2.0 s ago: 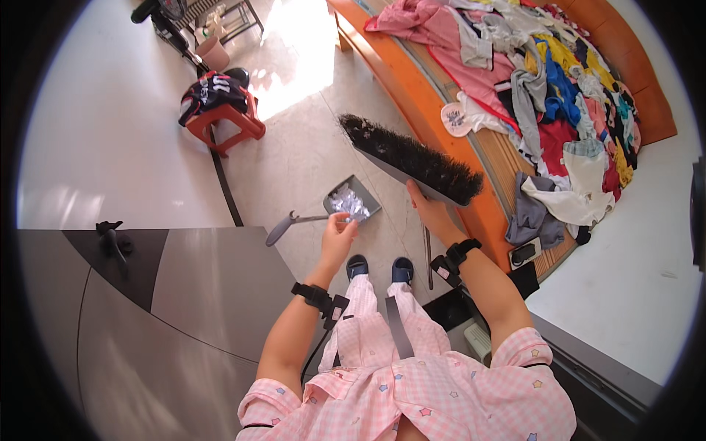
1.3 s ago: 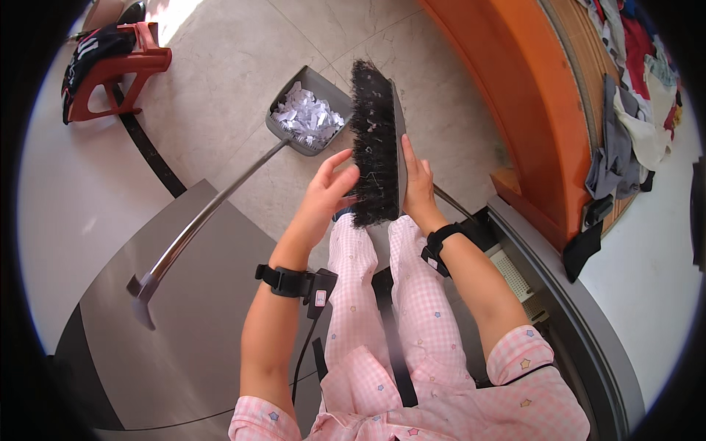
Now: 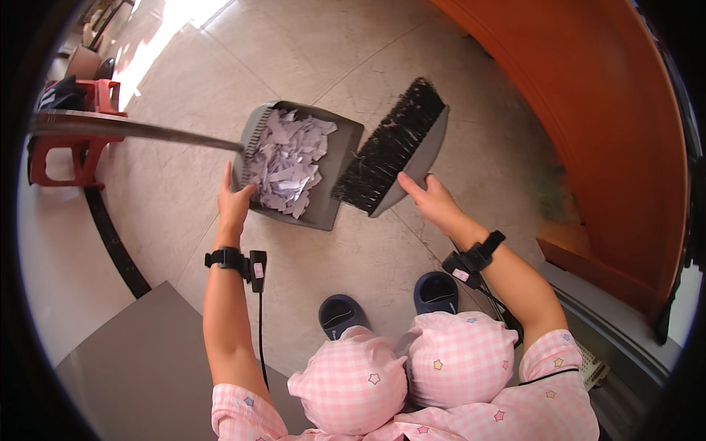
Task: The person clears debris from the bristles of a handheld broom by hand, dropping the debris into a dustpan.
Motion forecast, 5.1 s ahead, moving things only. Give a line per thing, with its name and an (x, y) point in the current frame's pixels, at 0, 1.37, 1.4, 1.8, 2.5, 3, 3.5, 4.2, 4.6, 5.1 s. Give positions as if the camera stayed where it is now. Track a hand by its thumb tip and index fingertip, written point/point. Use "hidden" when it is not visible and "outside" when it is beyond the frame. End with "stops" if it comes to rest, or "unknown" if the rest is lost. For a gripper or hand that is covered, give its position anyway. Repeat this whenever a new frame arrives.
grey broom with black bristles: (402, 151) (295, 235) (295, 235) (288, 245) (267, 250) (275, 247) (268, 256) (266, 258) (255, 268) (259, 263)
grey long-handled dustpan: (298, 165) (266, 191) stops
left hand: (254, 187)/(231, 163) (234, 254)/(233, 247) (243, 256)/(242, 248) (258, 259)/(254, 251) (210, 263)/(210, 258) (237, 263)/(236, 262) (230, 272)/(229, 269) (201, 265)/(201, 265) (223, 278)/(222, 278) (231, 273)/(231, 270)
right hand: (400, 174)/(407, 179) (285, 276)/(296, 263) (285, 276)/(296, 263) (279, 287)/(289, 271) (265, 288)/(275, 275) (269, 287)/(279, 270) (265, 291)/(276, 276) (264, 293)/(274, 279) (257, 302)/(265, 288) (262, 299)/(269, 283)

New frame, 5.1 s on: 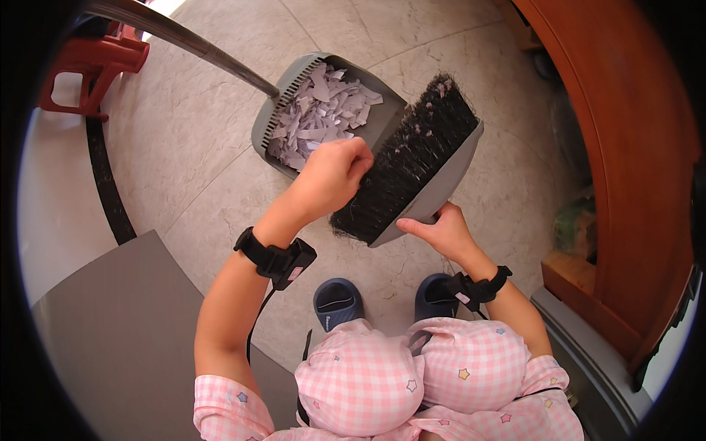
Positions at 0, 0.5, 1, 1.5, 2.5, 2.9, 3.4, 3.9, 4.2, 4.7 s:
grey broom with black bristles: (419, 165) (382, 168) (401, 169) (423, 161) (421, 165) (409, 165) (403, 161) (439, 147) (428, 151) (400, 157)
left hand: (362, 162)/(361, 159) (308, 119)/(311, 126) (364, 156)/(351, 161) (254, 107)/(256, 114) (295, 141)/(301, 124) (329, 169)/(327, 133) (323, 161)/(311, 167) (256, 122)/(250, 131) (278, 129)/(275, 122) (340, 167)/(333, 182)
right hand: (400, 224)/(407, 204) (366, 230)/(376, 211) (384, 227)/(392, 206) (408, 216)/(416, 200) (407, 214)/(416, 198) (395, 214)/(406, 198) (391, 211)/(400, 196) (422, 186)/(432, 179) (421, 184)/(427, 194) (396, 189)/(401, 199)

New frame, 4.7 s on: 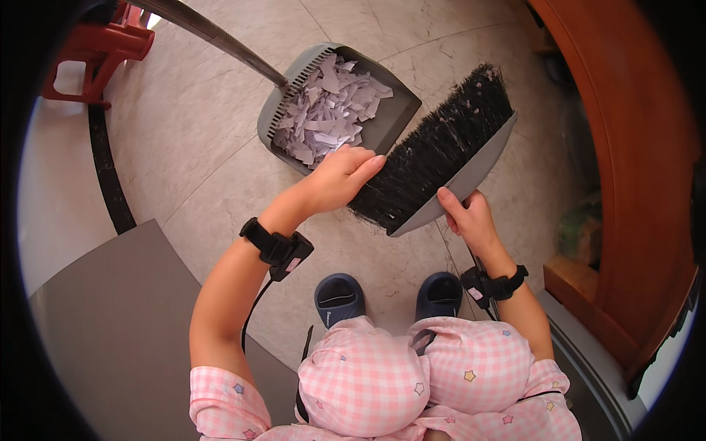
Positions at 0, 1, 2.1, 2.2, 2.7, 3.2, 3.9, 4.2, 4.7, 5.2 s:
grey broom with black bristles: (442, 157) (474, 168) (473, 172) (469, 174) (463, 182) (457, 183) (441, 180) (446, 185) (457, 179) (456, 182)
left hand: (382, 164)/(370, 179) (425, 147)/(422, 123) (463, 164)/(464, 145) (462, 165)/(462, 151) (375, 132)/(374, 130) (440, 176)/(433, 170) (427, 168)/(426, 158) (425, 166)/(425, 160) (460, 172)/(457, 164) (421, 153)/(418, 148)
right hand: (439, 190)/(439, 200) (453, 210)/(456, 205) (454, 219)/(455, 208) (453, 222)/(454, 210) (452, 227)/(452, 218) (445, 228)/(447, 215) (430, 225)/(434, 213) (438, 229)/(441, 218) (439, 225)/(443, 215) (446, 229)/(448, 219)

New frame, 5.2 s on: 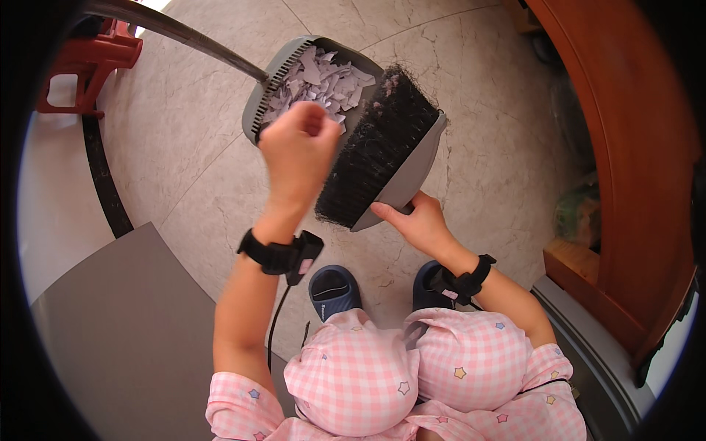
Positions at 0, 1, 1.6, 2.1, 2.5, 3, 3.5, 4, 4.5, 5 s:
grey broom with black bristles: (389, 153) (364, 153) (366, 167) (365, 187) (369, 197) (370, 200) (381, 181) (381, 188) (379, 204) (362, 211)
left hand: (326, 120)/(323, 116) (254, 114)/(259, 108) (350, 151)/(334, 121) (345, 172)/(332, 154) (352, 180)/(337, 163) (354, 179)/(340, 162) (318, 141)/(315, 142) (356, 155)/(350, 145) (255, 125)/(256, 125) (340, 195)/(341, 192)
right hand: (377, 207)/(388, 197) (356, 204)/(366, 191) (356, 212)/(360, 200) (373, 188)/(364, 172) (379, 204)/(366, 179) (381, 198)/(373, 173) (396, 185)/(392, 172) (401, 184)/(394, 166) (401, 204)/(397, 176) (383, 212)/(375, 179)

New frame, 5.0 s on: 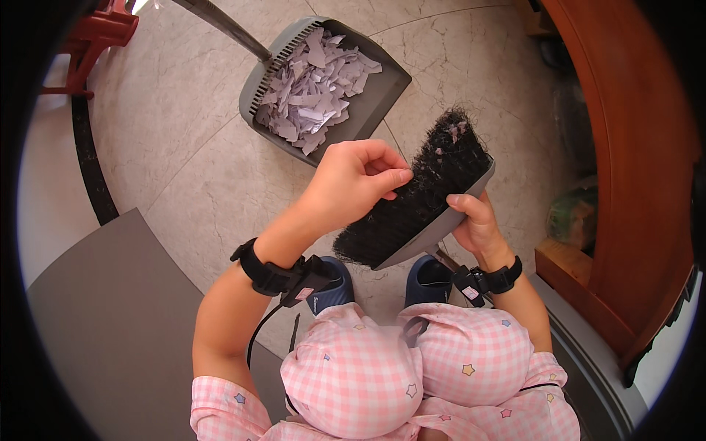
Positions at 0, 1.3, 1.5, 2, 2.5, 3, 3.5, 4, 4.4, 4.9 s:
grey broom with black bristles: (420, 198) (381, 201) (394, 203) (387, 202) (404, 186) (422, 179) (442, 187) (447, 183) (459, 185) (467, 187)
left hand: (405, 175)/(402, 172) (317, 153)/(316, 152) (242, 100)/(246, 96) (335, 184)/(337, 186) (276, 111)/(258, 80) (394, 127)/(379, 91) (441, 133)/(434, 136) (426, 135)/(431, 120) (453, 141)/(449, 132) (462, 156)/(456, 144)
right hand: (451, 200)/(436, 160) (420, 189)/(405, 172) (434, 191)/(426, 185) (426, 188)/(427, 188) (439, 173)/(441, 170) (452, 170)/(443, 150) (458, 174)/(450, 156) (462, 174)/(454, 159) (468, 179)/(461, 159) (480, 181)/(472, 162)

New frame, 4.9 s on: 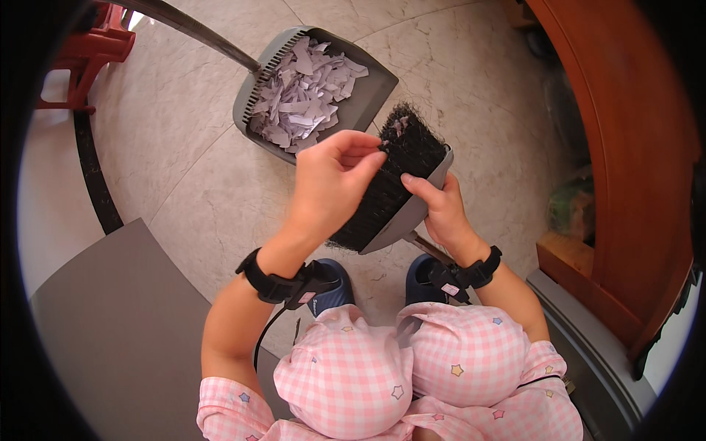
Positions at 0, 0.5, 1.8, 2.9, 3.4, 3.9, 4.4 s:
grey broom with black bristles: (394, 184) (389, 181) (392, 190) (392, 183) (404, 179) (423, 175) (355, 196)
left hand: (376, 153)/(372, 141) (297, 110)/(299, 111) (318, 105)/(310, 103) (286, 97)/(291, 89) (396, 124)/(399, 115) (316, 80)/(316, 78) (259, 103)/(255, 84)
right hand: (406, 176)/(402, 158) (410, 165)/(402, 157) (408, 173)/(395, 170) (411, 162)/(397, 158) (419, 165)/(405, 154) (437, 162)/(424, 154) (376, 179)/(370, 163)

